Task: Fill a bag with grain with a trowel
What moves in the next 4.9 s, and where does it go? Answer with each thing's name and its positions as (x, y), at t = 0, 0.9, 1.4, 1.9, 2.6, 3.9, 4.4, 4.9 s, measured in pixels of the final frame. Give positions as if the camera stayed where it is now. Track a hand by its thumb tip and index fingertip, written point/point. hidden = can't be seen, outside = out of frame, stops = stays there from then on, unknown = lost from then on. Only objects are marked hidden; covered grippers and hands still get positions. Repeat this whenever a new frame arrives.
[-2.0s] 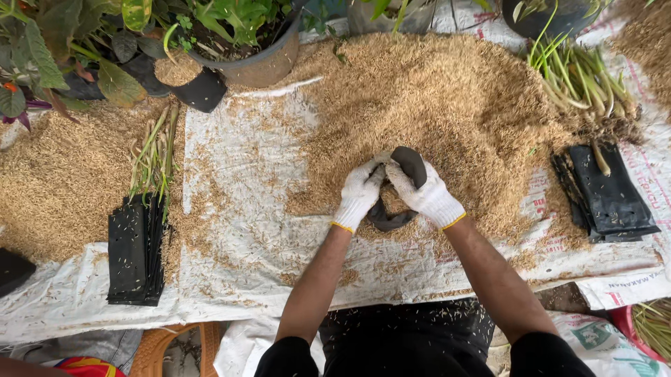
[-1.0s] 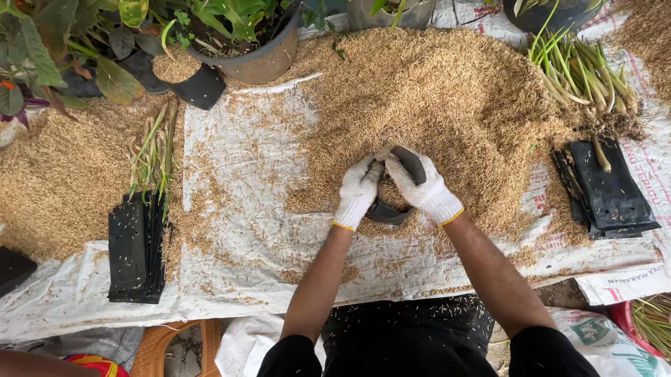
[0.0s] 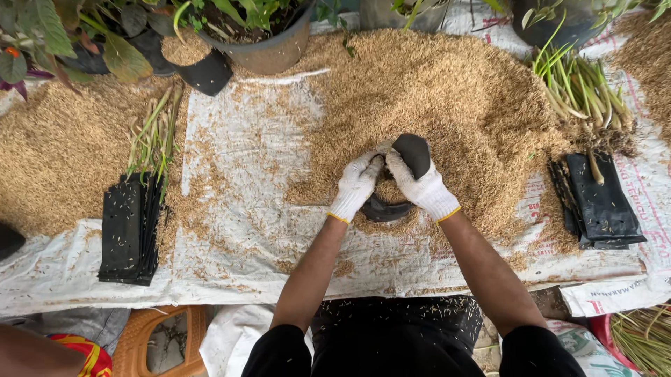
black garden trowel: (410, 158) (416, 155) (401, 162) (416, 166) (440, 157) (424, 161) (402, 159) (414, 161)
left hand: (385, 157)/(390, 152) (384, 164)/(388, 157) (374, 161)/(375, 159) (383, 166)/(384, 160) (383, 172)/(372, 147) (379, 162)/(388, 156) (377, 157)/(382, 152) (367, 171)/(369, 165)
right hand: (385, 155)/(389, 142) (388, 153)/(390, 148) (384, 163)/(383, 161) (387, 157)/(384, 157) (408, 153)/(408, 155) (395, 148)/(392, 152) (371, 150)/(373, 147) (377, 158)/(367, 157)

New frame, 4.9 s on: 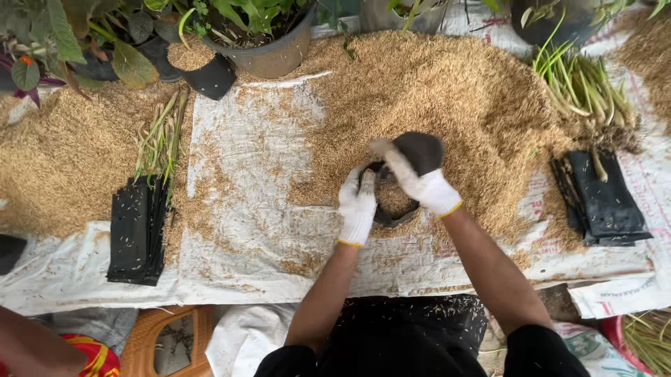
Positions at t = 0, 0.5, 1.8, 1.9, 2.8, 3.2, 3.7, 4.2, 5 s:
black garden trowel: (414, 155) (415, 158) (412, 158) (412, 152) (408, 154) (436, 150) (408, 159) (436, 148) (425, 147)
left hand: (369, 168)/(371, 162) (394, 156)/(399, 147) (381, 153)/(383, 152) (380, 152)/(383, 150) (380, 152)/(382, 147) (370, 163)/(372, 159) (383, 152)/(383, 149) (387, 157)/(387, 149) (378, 157)/(380, 150)
right hand: (377, 153)/(367, 152) (389, 153)/(389, 148) (383, 152)/(382, 145) (382, 147)/(383, 143) (372, 142)/(378, 138) (397, 146)/(393, 155) (380, 153)/(385, 142) (387, 147)/(386, 144) (391, 145)/(389, 151)

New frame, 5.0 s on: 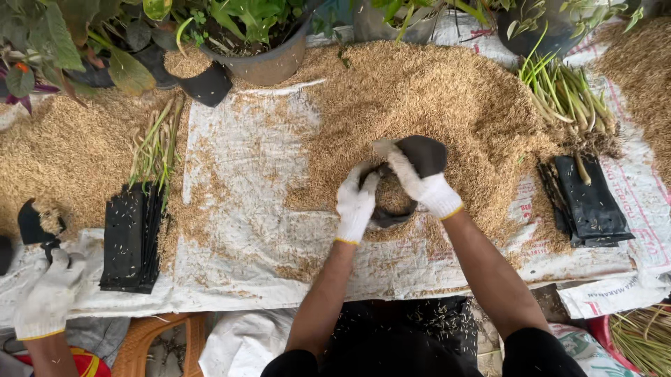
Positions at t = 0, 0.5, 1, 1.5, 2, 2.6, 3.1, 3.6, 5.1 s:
black garden trowel: (417, 157) (402, 169) (424, 157) (403, 156) (414, 167) (390, 161) (410, 161) (399, 160) (397, 162)
right hand: (385, 155)/(384, 160) (381, 160)/(384, 152) (394, 153)/(397, 160) (369, 171)/(369, 163) (384, 157)/(382, 159) (359, 161)/(359, 158) (381, 155)/(381, 154) (366, 160)/(365, 162) (369, 158)/(373, 148)

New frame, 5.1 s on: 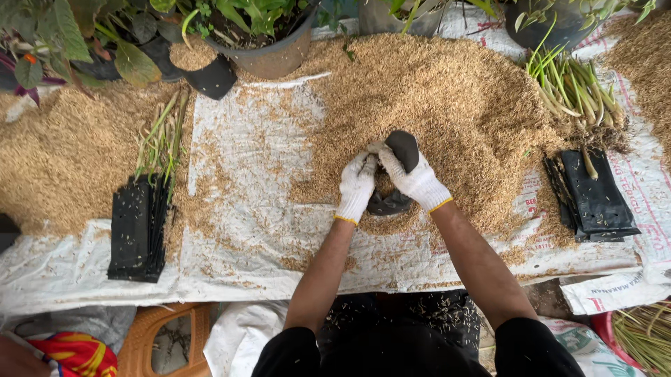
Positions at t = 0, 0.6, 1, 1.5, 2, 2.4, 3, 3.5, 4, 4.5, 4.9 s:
black garden trowel: (401, 153) (420, 143) (396, 154) (412, 149) (403, 148) (420, 146) (430, 142) (401, 154) (426, 145) (399, 151) (450, 118)
right hand: (373, 149)/(377, 139) (387, 135)/(388, 142) (367, 153)/(371, 149) (386, 141)/(384, 141) (383, 144)/(384, 141) (391, 138)/(393, 147) (395, 133)/(388, 135) (379, 147)/(381, 144) (393, 137)/(392, 145) (375, 140)/(379, 146) (415, 118)/(416, 123)

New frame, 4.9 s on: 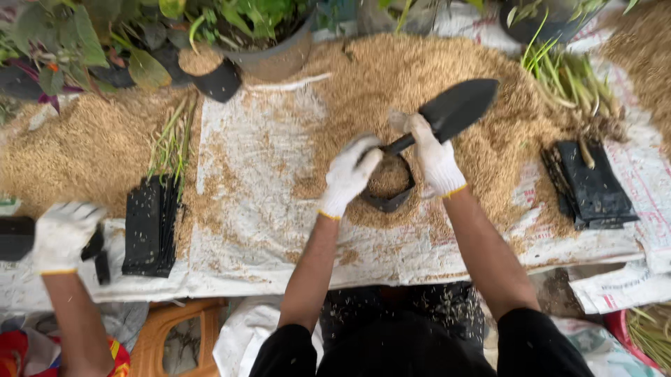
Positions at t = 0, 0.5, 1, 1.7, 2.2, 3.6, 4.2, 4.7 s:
black garden trowel: (445, 115) (482, 125) (557, 230) (511, 195) (464, 188) (407, 173) (425, 160) (452, 110)
open black plastic planting bag: (387, 181) (404, 188) (391, 180) stops
left hand: (380, 150)/(383, 139) (421, 175)/(412, 165) (387, 174)/(389, 159) (378, 172)/(382, 158) (373, 174)/(374, 157) (371, 187)/(370, 153) (384, 170)/(360, 150) (389, 172)/(373, 146)
right hand: (411, 116)/(412, 122) (408, 132)/(425, 128) (542, 262)/(560, 270) (500, 212)/(506, 216) (459, 205)/(466, 206) (426, 185)/(426, 187) (452, 173)/(466, 177) (454, 137)/(444, 135)

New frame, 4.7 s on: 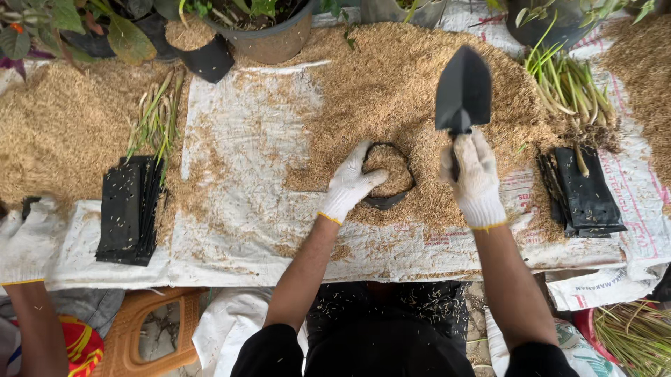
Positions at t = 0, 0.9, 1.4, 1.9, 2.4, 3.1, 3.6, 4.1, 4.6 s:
black garden trowel: (462, 107) (410, 122) (402, 131) (384, 144) (410, 135) (431, 135) (401, 141) (421, 145) (403, 140)
left hand: (389, 167)/(372, 138) (385, 145)/(385, 138) (380, 146)/(378, 142) (380, 147)/(382, 142) (383, 145)/(386, 141) (393, 149)/(396, 136) (389, 150)/(391, 143) (389, 157)/(397, 147) (375, 151)/(380, 149)
right hand: (463, 136)/(452, 133) (383, 120)/(379, 121) (379, 117)/(390, 123) (370, 137)/(369, 149) (386, 126)/(384, 122) (399, 131)/(395, 134) (376, 121)/(381, 120) (394, 139)/(390, 144) (383, 131)/(385, 131)

